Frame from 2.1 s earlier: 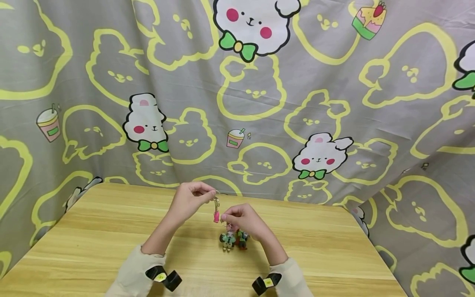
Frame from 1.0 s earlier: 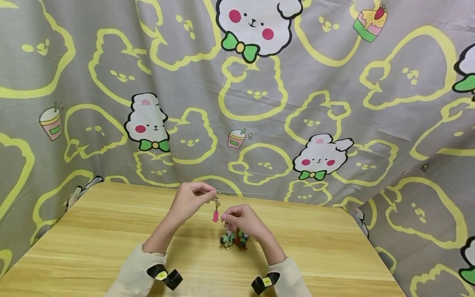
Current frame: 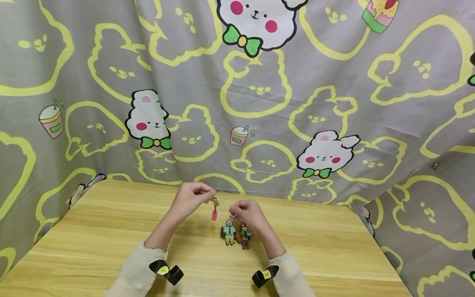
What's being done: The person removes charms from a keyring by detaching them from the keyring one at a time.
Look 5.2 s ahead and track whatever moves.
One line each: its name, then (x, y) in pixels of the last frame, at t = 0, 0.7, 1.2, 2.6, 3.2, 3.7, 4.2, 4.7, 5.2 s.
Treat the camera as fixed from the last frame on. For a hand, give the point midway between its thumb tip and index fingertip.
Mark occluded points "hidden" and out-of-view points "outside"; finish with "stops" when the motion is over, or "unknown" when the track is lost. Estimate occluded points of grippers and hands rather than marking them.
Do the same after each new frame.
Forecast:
pink charm keychain: (214, 215) (216, 215) (217, 216) (218, 219) (219, 219) (220, 221) (226, 222) (231, 217) (230, 217)
silver key on a small ring: (216, 203) (217, 204) (218, 206) (219, 208) (220, 208) (222, 210) (227, 212) (230, 208) (230, 207)
left hand: (215, 194) (216, 195) (217, 197) (219, 200) (219, 200) (221, 201) (226, 202) (230, 203) (229, 199)
right hand: (230, 211) (234, 212) (236, 214) (241, 217) (242, 213) (241, 202) (228, 206) (231, 202) (231, 200)

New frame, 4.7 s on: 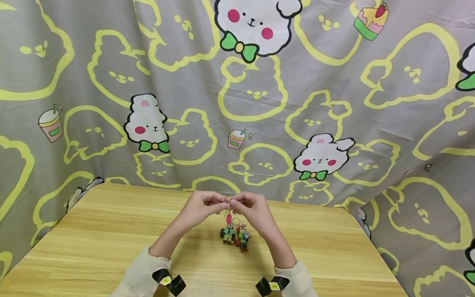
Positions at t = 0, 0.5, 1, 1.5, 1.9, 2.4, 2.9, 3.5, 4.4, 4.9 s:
pink charm keychain: (229, 219) (228, 218) (225, 217) (228, 216) (238, 214) (241, 215) (242, 218) stops
left hand: (228, 205) (227, 201) (225, 198) (223, 197) (222, 197) (225, 199) (228, 202) stops

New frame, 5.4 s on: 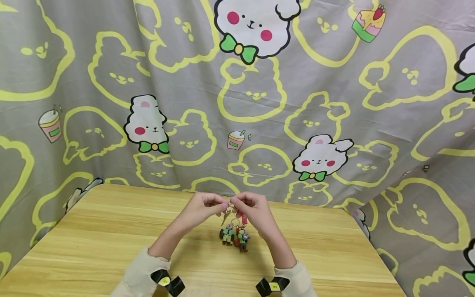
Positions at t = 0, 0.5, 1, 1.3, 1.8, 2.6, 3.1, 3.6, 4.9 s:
left hand: (228, 207) (226, 206) (221, 200) (223, 201) (226, 202) (226, 205) (229, 207) (225, 203) (230, 206)

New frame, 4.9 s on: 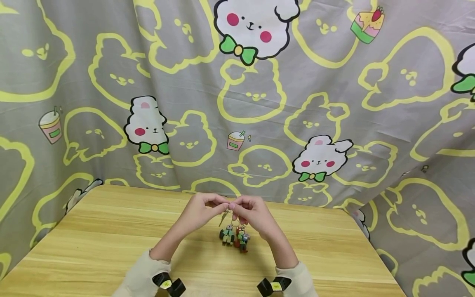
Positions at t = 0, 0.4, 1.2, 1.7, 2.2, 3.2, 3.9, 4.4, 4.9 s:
pink charm keychain: (243, 220) (242, 221) (244, 219) (245, 222) (244, 225) (244, 227) (243, 234) (231, 231) (238, 230)
left hand: (230, 207) (226, 203) (228, 205) (227, 214) (224, 219) (221, 216) (216, 207) (215, 201) (216, 202)
right hand: (229, 209) (228, 209) (231, 204) (231, 211) (230, 217) (230, 219) (230, 220) (233, 214) (239, 214)

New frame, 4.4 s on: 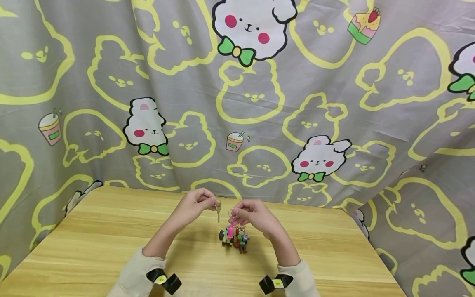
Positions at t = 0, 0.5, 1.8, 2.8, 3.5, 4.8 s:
pink charm keychain: (231, 232) (237, 230) (259, 248) stops
silver key on a small ring: (218, 210) (220, 214) (213, 238) (205, 237) (209, 235) (210, 232)
left hand: (215, 201) (215, 202) (213, 227) (206, 227) (209, 224) (209, 223)
right hand: (232, 215) (239, 214) (259, 233) (258, 234) (259, 232) (257, 230)

